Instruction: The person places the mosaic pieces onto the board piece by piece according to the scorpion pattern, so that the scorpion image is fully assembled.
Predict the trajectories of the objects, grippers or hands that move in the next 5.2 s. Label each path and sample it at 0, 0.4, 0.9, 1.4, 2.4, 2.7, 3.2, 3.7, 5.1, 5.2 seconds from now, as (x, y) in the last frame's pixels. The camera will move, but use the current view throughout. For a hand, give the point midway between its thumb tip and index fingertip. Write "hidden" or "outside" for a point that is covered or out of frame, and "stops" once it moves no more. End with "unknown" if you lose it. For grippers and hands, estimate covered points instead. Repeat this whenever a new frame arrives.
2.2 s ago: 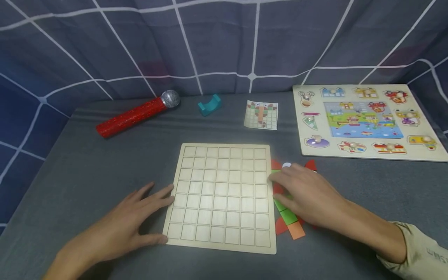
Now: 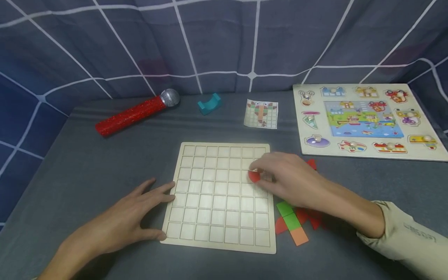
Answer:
red quarter-circle tile: (254, 177) (209, 166) (186, 162) stops
right hand: (253, 179) (206, 167) (185, 162) (183, 163) (200, 162) (206, 157) (265, 167) (277, 177) (273, 169) (273, 169)

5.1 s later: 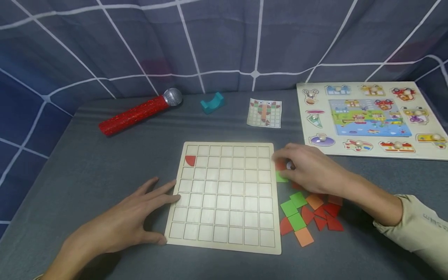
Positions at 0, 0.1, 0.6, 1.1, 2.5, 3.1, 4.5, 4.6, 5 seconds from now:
red quarter-circle tile: (280, 165) (280, 165) (280, 165) (281, 167) (280, 168) (278, 167) (200, 149) stops
right hand: (276, 168) (276, 168) (274, 166) (275, 170) (279, 173) (273, 170) (196, 147) stops

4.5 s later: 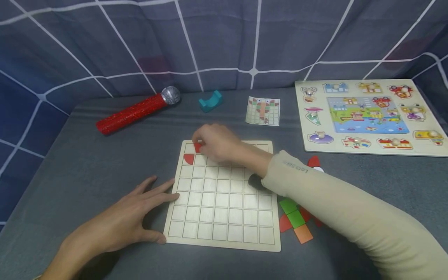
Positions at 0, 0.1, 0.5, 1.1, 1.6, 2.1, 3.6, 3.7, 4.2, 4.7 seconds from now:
green square tile: (282, 178) (282, 178) (282, 178) (282, 178) (282, 178) (282, 178) (282, 178) (282, 178) (282, 179) (272, 167)
right hand: (195, 146) (194, 146) (196, 149) (201, 149) (200, 154) (204, 152) (278, 183) (279, 183) (279, 182) (270, 170)

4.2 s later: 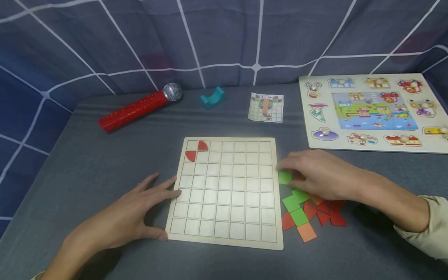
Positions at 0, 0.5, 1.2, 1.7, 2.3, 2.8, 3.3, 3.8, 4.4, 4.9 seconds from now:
green square tile: (285, 177) (274, 164) (204, 157) stops
right hand: (282, 180) (273, 168) (202, 159) (203, 158) (198, 159) (201, 160) (211, 159) (265, 171) (298, 178) (294, 180)

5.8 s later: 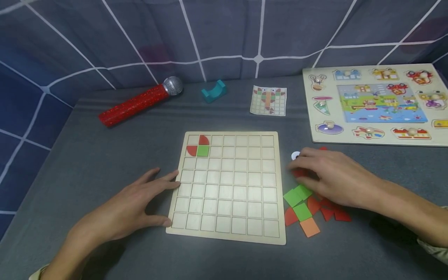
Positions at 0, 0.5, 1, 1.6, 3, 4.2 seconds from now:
red leaf-shaped tile: (299, 172) (296, 172) (293, 172) (254, 160) (214, 152) (216, 151)
right hand: (292, 179) (292, 178) (290, 178) (253, 165) (215, 156) (222, 151)

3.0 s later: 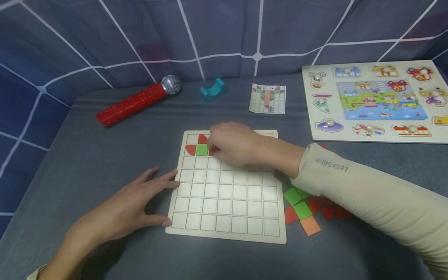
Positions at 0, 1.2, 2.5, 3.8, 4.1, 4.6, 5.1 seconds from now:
round white eye piece: hidden hidden (298, 156) (275, 143) (250, 138) (217, 137) (214, 138)
right hand: (214, 155) (222, 150) (293, 160) (272, 147) (247, 140) (213, 140) (212, 140)

